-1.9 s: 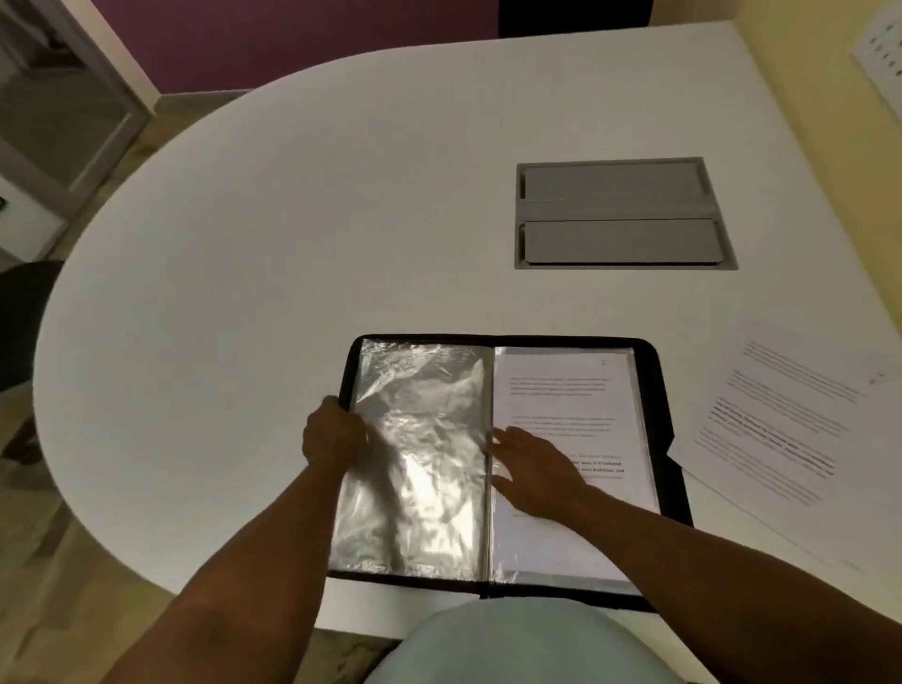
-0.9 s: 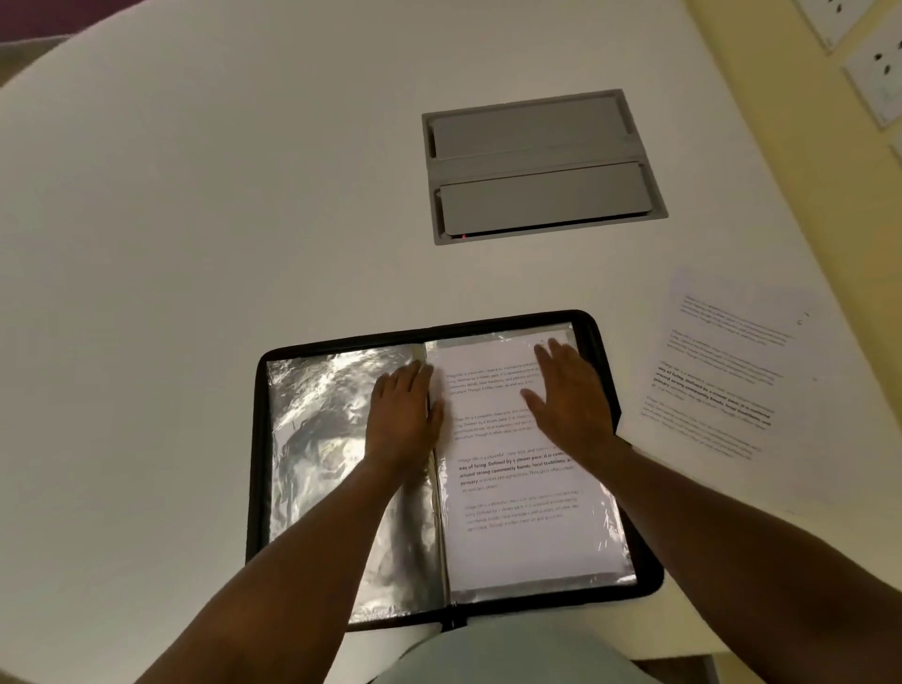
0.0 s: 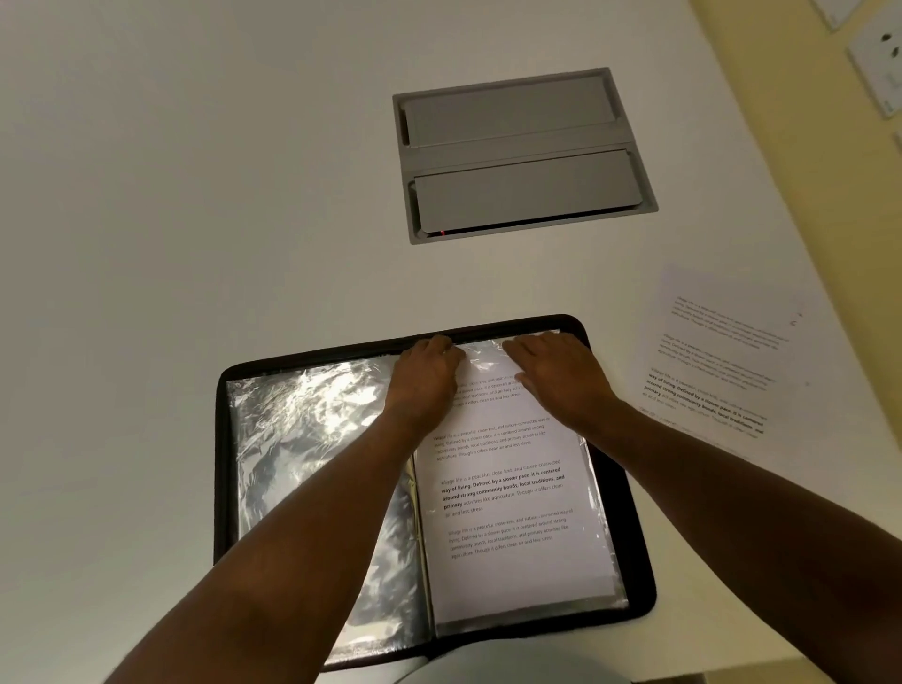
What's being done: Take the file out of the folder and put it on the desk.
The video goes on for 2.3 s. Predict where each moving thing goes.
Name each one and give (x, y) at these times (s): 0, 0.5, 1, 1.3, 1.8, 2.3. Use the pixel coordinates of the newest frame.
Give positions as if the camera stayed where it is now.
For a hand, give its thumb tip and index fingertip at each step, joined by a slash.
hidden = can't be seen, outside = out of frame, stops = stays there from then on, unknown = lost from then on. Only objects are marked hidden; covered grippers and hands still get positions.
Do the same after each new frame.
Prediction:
printed paper sheet: (510, 470) (510, 470) (510, 470) (512, 472) (486, 362) (523, 121)
left hand: (450, 372)/(457, 350) (454, 370)/(455, 363) (452, 380)/(447, 378) (450, 382)/(446, 378) (459, 369)/(462, 339) (467, 375)/(474, 352)
right hand: (526, 382)/(516, 346) (536, 376)/(528, 359) (486, 339)/(502, 348) (510, 365)/(504, 341) (485, 252)/(495, 248) (631, 8)/(635, 9)

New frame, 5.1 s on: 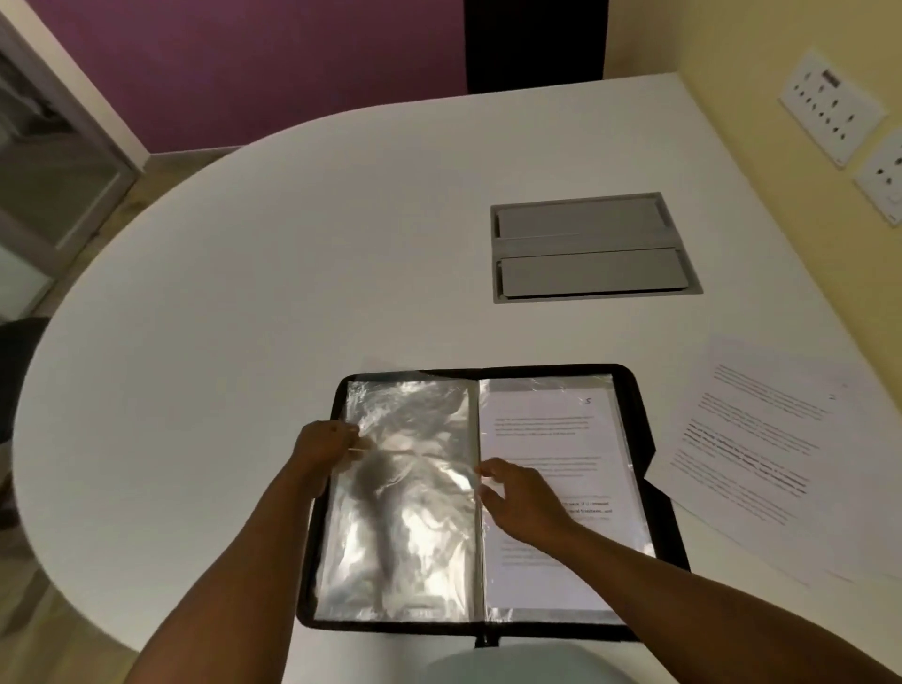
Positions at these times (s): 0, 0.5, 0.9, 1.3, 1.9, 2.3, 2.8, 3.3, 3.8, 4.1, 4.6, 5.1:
printed paper sheet: (555, 494) (555, 494) (555, 494) (555, 494) (555, 494) (555, 494) (566, 497) (566, 486) (548, 309) (587, 244) (739, 365) (749, 451)
left hand: (356, 435)/(359, 438) (419, 432)/(409, 413) (505, 418)/(502, 378) (503, 418)/(509, 390) (521, 403)/(530, 383) (513, 402)/(519, 399) (512, 399)/(518, 397) (518, 394)/(525, 388) (532, 396)/(541, 376) (529, 402)/(540, 376) (528, 417)/(539, 386) (540, 416)/(548, 385)
right hand: (478, 485)/(475, 467) (564, 475)/(582, 430) (572, 414)/(589, 373) (575, 419)/(576, 379) (543, 401)/(559, 402) (564, 393)/(554, 380) (574, 396)/(564, 382) (561, 394)/(564, 377) (577, 229)/(578, 222) (658, 174)/(663, 173) (828, 282)/(819, 282) (825, 377)/(824, 380)

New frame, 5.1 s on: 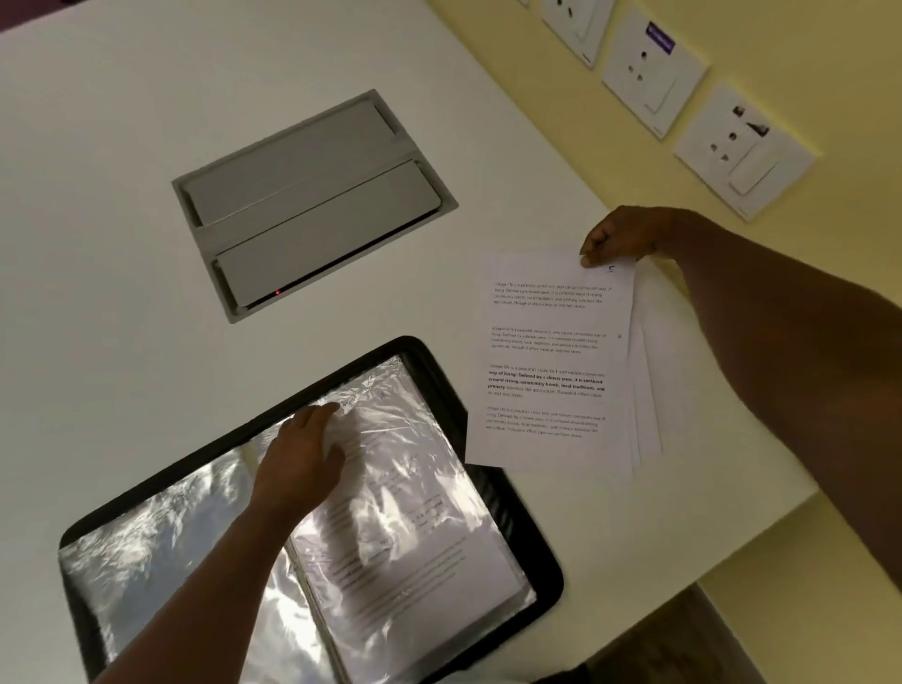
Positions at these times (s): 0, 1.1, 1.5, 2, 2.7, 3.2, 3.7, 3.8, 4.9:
clear plastic sleeve: (397, 518) (339, 598) outside (215, 643) (190, 633) stops
left hand: (335, 450)/(332, 406) (245, 504)/(210, 478) (114, 645)/(144, 614) (84, 676)/(64, 663) (300, 480)/(268, 437) (310, 468)/(291, 432) (306, 455)/(303, 411) (303, 453)/(302, 414) (293, 446)/(300, 441)
right hand: (585, 266)/(586, 266) (248, 523)/(251, 533) (126, 638)/(91, 646) (378, 554)/(370, 496) (367, 445)/(364, 391) (380, 430)/(360, 394) (396, 427)/(370, 410) (386, 419)/(364, 410) (355, 417)/(337, 399)

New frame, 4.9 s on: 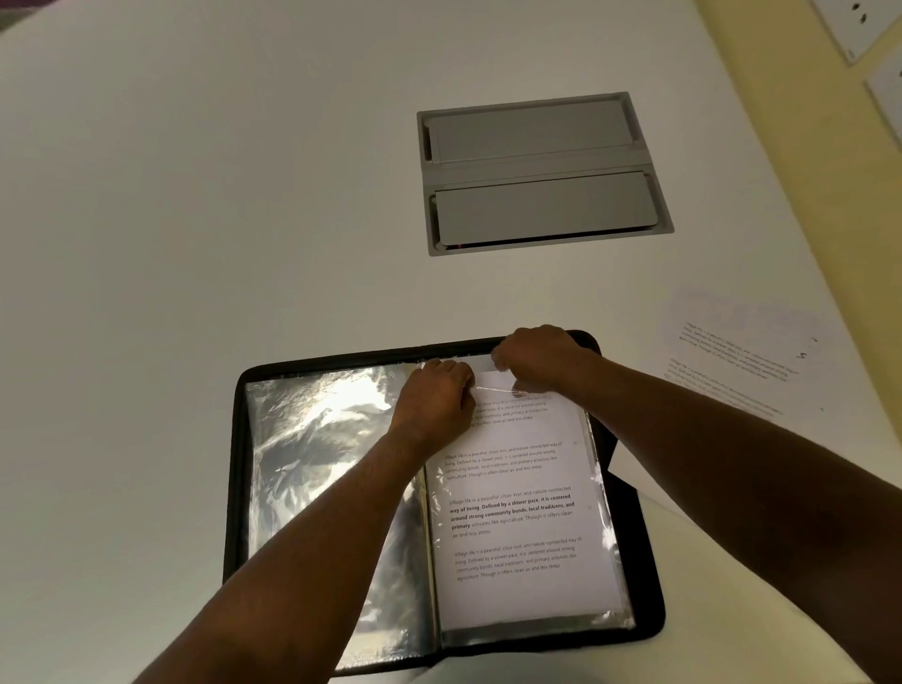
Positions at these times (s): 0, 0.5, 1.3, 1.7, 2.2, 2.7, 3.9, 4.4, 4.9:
printed paper sheet: (521, 491) (522, 476) (556, 136) (679, 334) (720, 422) (718, 415) stops
clear plastic sleeve: (524, 491) (524, 491) (524, 491) (524, 491) (524, 491) (524, 491) (326, 543) (341, 516) (334, 508)
left hand: (465, 385)/(468, 384) (469, 383)/(474, 365) (469, 387)/(476, 359) (455, 392)/(461, 365) (456, 398)/(460, 366) (518, 399)/(527, 397) (273, 497)/(288, 490) (267, 492)/(249, 463) (458, 412)/(455, 372)
right hand: (517, 384)/(503, 361) (509, 359)/(509, 348) (678, 19)/(688, 18) (796, 253)/(792, 243) (798, 344)/(796, 343) (657, 385)/(663, 372) (304, 497)/(294, 502) (451, 518)/(453, 459) (521, 447)/(533, 401)

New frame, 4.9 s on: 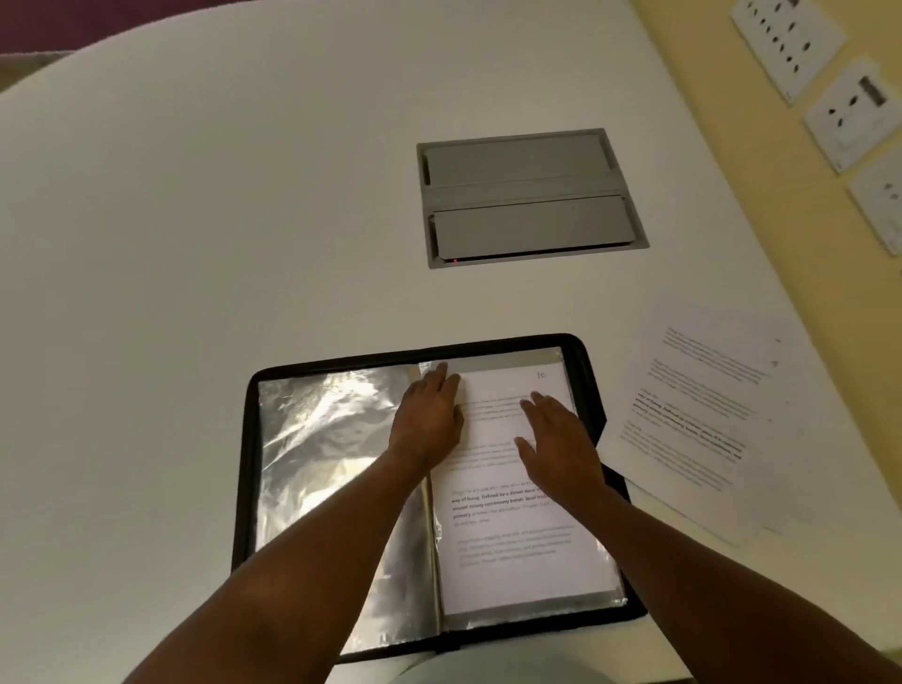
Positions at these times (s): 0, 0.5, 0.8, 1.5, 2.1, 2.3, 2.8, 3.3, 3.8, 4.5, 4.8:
printed paper sheet: (519, 479) (519, 479) (519, 479) (518, 483) (516, 476) (516, 476) (518, 479) (520, 492) (510, 414) (533, 197) (598, 197)
left hand: (459, 405)/(455, 370) (448, 401)/(454, 370) (449, 388)/(455, 385) (468, 406)/(465, 402) (474, 395)/(477, 379) (480, 403)/(484, 388) (487, 402)/(495, 382) (489, 402)/(496, 383) (510, 385)/(518, 351) (503, 393)/(517, 356) (464, 388)/(468, 352)
right hand: (517, 438)/(527, 397) (517, 402)/(531, 361) (523, 399)/(512, 378) (521, 373)/(508, 360) (497, 340)/(496, 334) (501, 362)/(493, 362) (526, 381)/(518, 352) (521, 397)/(518, 367) (496, 304)/(503, 296) (582, 105)/(585, 102) (691, 113)/(690, 114)

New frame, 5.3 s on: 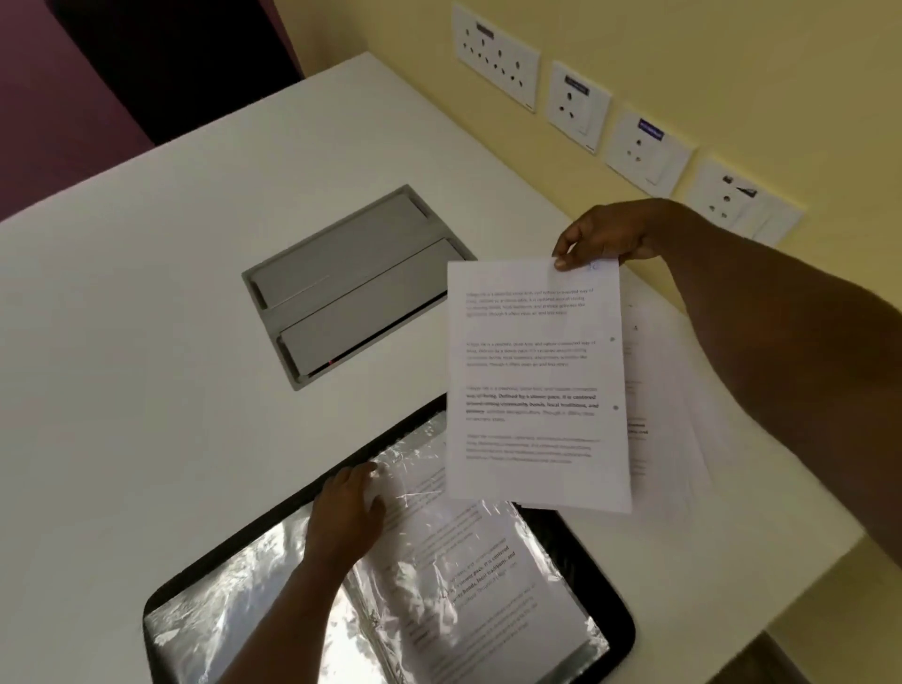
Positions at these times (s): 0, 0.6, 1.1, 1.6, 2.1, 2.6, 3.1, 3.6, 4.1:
printed paper sheet: (536, 384) (587, 416) stops
clear plastic sleeve: (458, 571) (458, 571) (458, 571) (458, 571) (455, 602) (462, 581) (408, 651) outside outside
left hand: (377, 504)/(372, 470) (382, 503)/(378, 472) (375, 493)/(381, 480) (333, 524)/(340, 513) (335, 567)/(309, 543) (364, 624)/(348, 596) (371, 610)/(368, 587) outside/(224, 673) outside
right hand: (558, 269)/(556, 266) (599, 318)/(606, 317) (501, 360)/(503, 362) (429, 558)/(445, 503) (439, 537)/(448, 560) (457, 602)/(478, 530) (393, 591)/(400, 605) outside outside

